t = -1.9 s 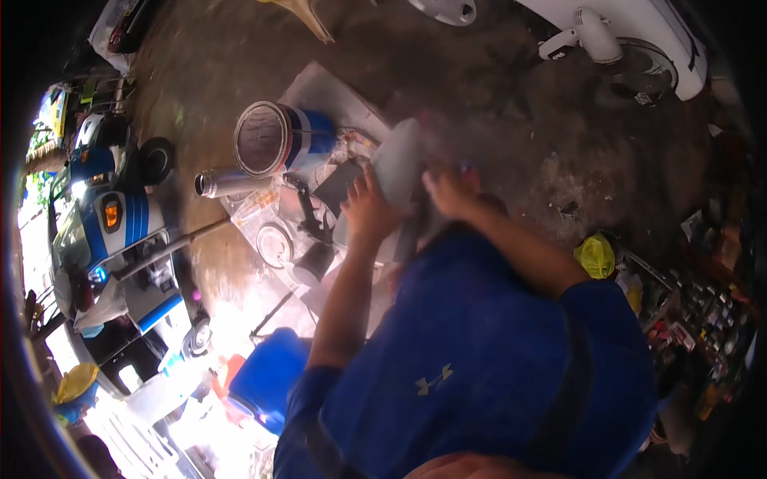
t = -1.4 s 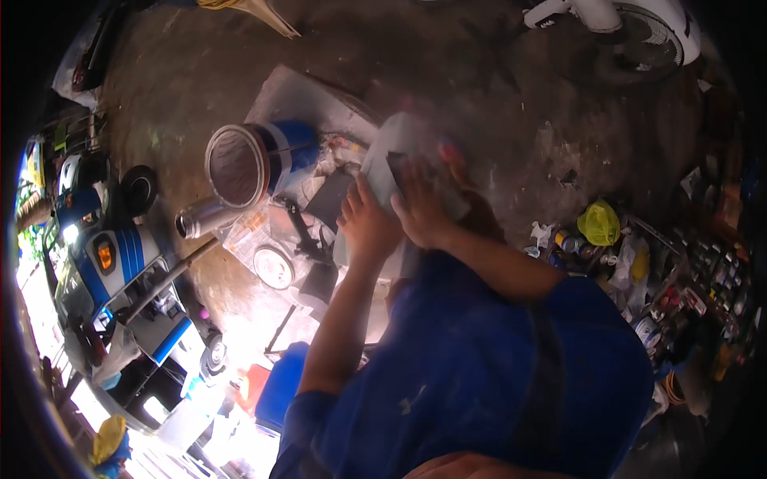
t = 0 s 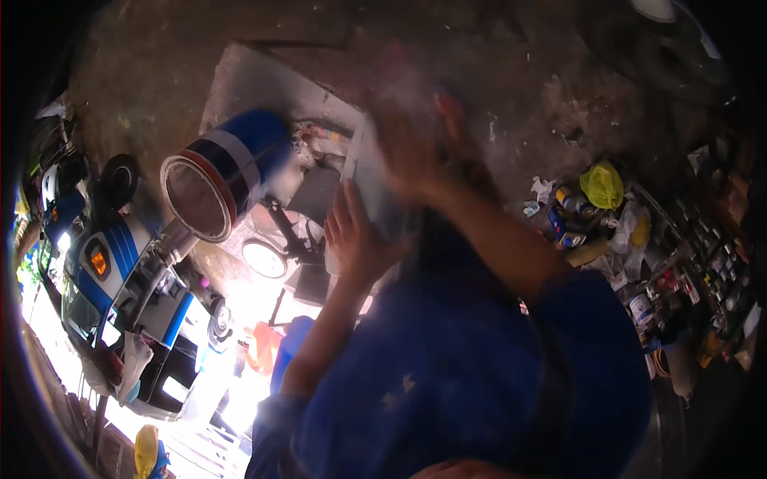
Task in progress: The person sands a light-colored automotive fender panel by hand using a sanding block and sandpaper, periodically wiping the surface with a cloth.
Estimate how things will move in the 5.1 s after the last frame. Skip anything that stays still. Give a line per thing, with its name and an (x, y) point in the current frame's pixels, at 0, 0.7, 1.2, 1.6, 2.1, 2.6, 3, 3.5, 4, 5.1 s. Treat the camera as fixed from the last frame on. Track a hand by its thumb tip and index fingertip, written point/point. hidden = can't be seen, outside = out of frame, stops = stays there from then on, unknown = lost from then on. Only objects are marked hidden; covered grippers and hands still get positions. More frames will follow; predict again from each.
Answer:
light gray fender panel: (376, 192) (381, 182) (364, 186) (363, 188) (368, 187) (363, 187) (367, 183) (365, 186) (363, 188) (372, 228)
sanding block with sandpaper: (386, 129) (393, 112) (359, 152) (366, 149) (380, 105) (379, 125) (381, 107) (378, 119) (375, 124) (466, 90)
left hand: (409, 236)/(347, 181) (415, 239)/(351, 182) (406, 237)/(339, 185) (406, 236)/(340, 188) (400, 240)/(337, 189) (401, 248)/(336, 194) (401, 244)/(336, 187) (402, 244)/(332, 189) (400, 245)/(330, 192) (362, 141)/(336, 157)
right hand: (367, 148)/(372, 107) (375, 116)/(378, 84) (369, 177)/(369, 132) (372, 176)/(376, 138) (374, 139)/(380, 102) (377, 165)/(386, 123) (376, 136)/(387, 104) (377, 163)/(383, 124) (374, 163)/(378, 129) (471, 88)/(450, 87)

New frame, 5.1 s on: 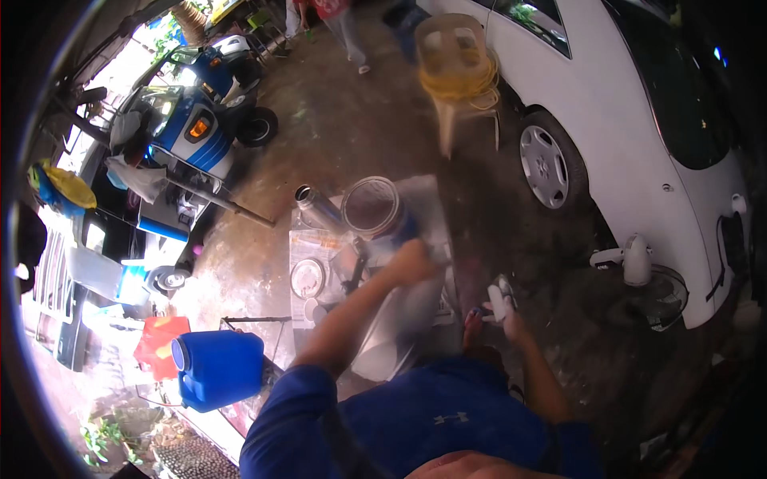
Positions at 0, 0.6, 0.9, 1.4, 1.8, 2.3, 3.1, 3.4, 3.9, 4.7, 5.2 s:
light gray fender panel: (401, 317) (393, 319) (401, 322) (426, 348) (432, 341) (412, 331) (445, 328) (444, 323) (450, 323) (440, 275) (421, 289)
sanding block with sandpaper: (501, 299) (491, 292) (490, 286) (491, 278) (467, 282) (490, 287) (505, 304) (489, 307) (495, 301) (485, 291) (482, 296)
left hand: (446, 270)/(422, 268) (417, 245)/(402, 238) (441, 328)/(409, 275) (469, 297)/(453, 236) (447, 309)/(418, 258) (420, 257)/(407, 236) (461, 245)/(456, 239) (465, 237)/(458, 248) (475, 238)/(470, 237) (438, 242)/(419, 231) (456, 275)/(435, 243)
right hand: (505, 297)/(494, 294) (501, 304)/(490, 286) (502, 300)/(497, 285) (501, 284)/(487, 272) (483, 289)/(467, 276) (494, 297)/(492, 276) (500, 312)/(507, 294) (476, 302)/(492, 301) (494, 301)/(500, 293) (484, 294)/(489, 291) (485, 302)/(488, 294)

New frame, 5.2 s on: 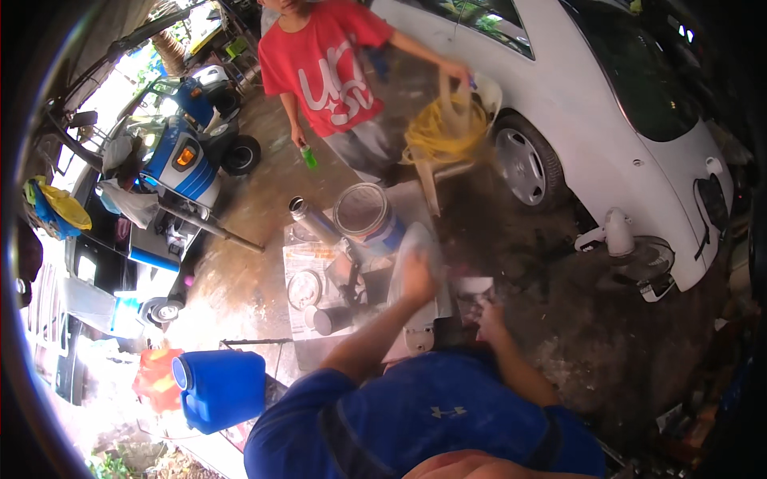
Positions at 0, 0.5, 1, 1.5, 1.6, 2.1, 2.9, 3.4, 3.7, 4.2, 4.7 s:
sanding block with sandpaper: (476, 291) (487, 281) (495, 294) (521, 300) (518, 298) (523, 306) (518, 306) (503, 307) (508, 308) (500, 309) (473, 313)
left hand: (448, 272)/(425, 245) (482, 284)/(482, 284) (495, 295)/(491, 286) (511, 303)/(512, 280) (512, 300)/(514, 274) (510, 310)/(517, 281) (515, 309)/(508, 294) (506, 300)/(498, 302) (505, 305)/(503, 307) (491, 302)/(490, 305) (460, 296)/(463, 303)
right hand: (479, 297)/(481, 289) (503, 288)/(510, 285) (507, 296)/(511, 292) (528, 299)/(542, 286) (527, 294)/(541, 282) (525, 306)/(536, 294) (531, 310)/(527, 308) (514, 296)/(513, 300) (520, 290)/(515, 301) (512, 305)/(512, 302) (489, 320)/(494, 301)

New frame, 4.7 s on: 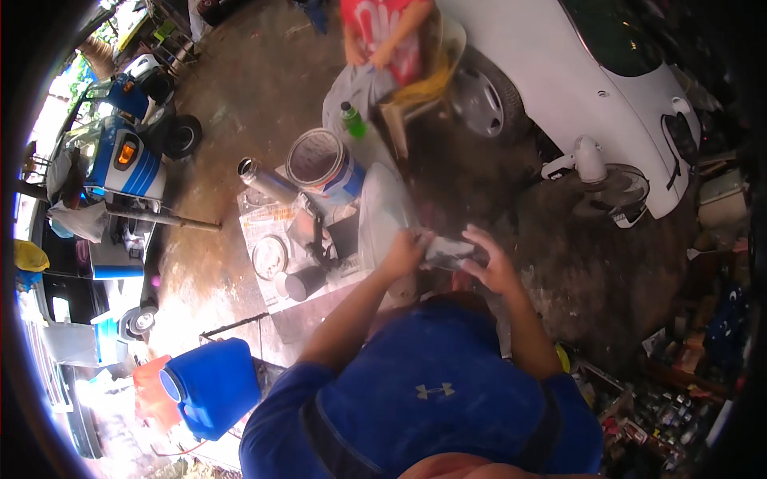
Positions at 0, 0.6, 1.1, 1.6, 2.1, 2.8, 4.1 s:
light gray fender panel: (383, 225) (383, 225) (388, 230) (404, 255) (412, 246) (403, 245) (409, 240)
sanding block with sandpaper: (449, 251) (422, 244) (423, 223) (439, 260) (447, 254) (432, 239) (425, 222)
left hand: (432, 236)/(436, 243) (394, 217)/(383, 216) (371, 207)/(364, 216) (406, 230)/(385, 237) (420, 239)/(395, 213) (410, 271)/(392, 228) (414, 273)/(393, 231)
right hand: (467, 257)/(469, 237) (419, 258)/(421, 232) (414, 223)/(419, 211) (429, 258)/(439, 246) (438, 250)/(444, 240) (425, 236)/(428, 236) (420, 220)/(427, 226)

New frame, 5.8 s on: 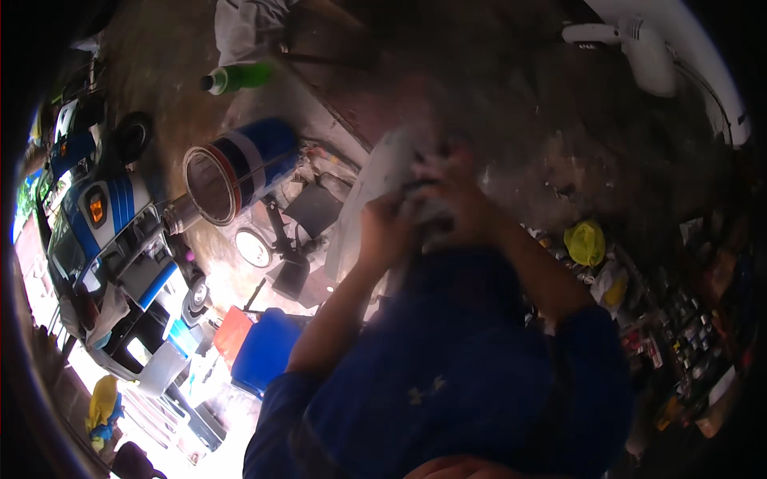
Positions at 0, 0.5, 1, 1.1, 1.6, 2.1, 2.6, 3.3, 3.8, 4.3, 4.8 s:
sanding block with sandpaper: (419, 192) (408, 168) (402, 145) (407, 172) (409, 165) (406, 152) (409, 147) (398, 177) (398, 174) (405, 174) (405, 167)
left hand: (415, 200)/(413, 196) (392, 247)/(340, 209) (393, 247)/(342, 210) (391, 249)/(340, 211) (388, 244)/(341, 210) (390, 248)/(340, 211) (395, 244)/(344, 207) (389, 245)/(342, 210) stops
right hand: (433, 210)/(431, 177) (403, 185)/(402, 162) (402, 164)/(398, 143) (404, 185)/(401, 165) (403, 180)/(404, 158) (399, 173)/(404, 149) (407, 163)/(412, 143) (398, 178)/(400, 156) (394, 188)/(396, 167) (400, 194)/(401, 170) (402, 185)/(403, 163)

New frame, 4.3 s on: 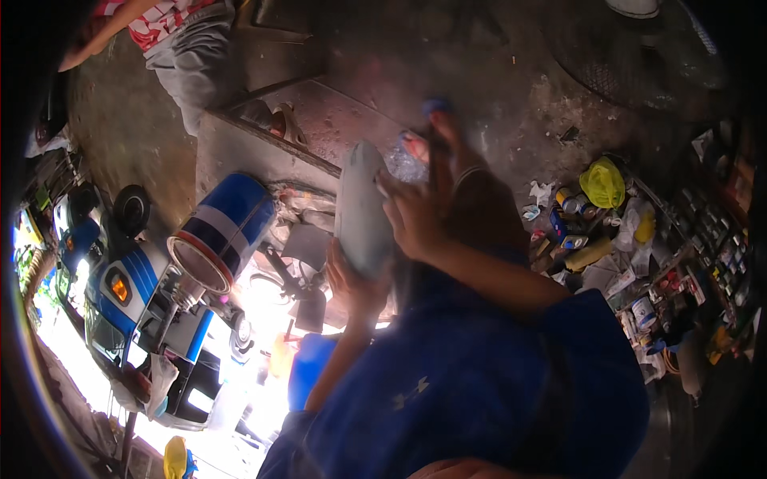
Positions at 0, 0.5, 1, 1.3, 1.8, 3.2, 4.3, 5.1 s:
sanding block with sandpaper: (383, 183) (381, 176) (378, 172) (375, 181) (371, 163) (361, 231) (371, 162) (371, 211)
right hand: (384, 206)/(378, 181) (384, 196)/(378, 172) (379, 193)/(375, 166) (381, 207)/(371, 182) (377, 179)/(368, 158) (374, 225)/(356, 204) (371, 197)/(358, 174) (380, 234)/(371, 212)

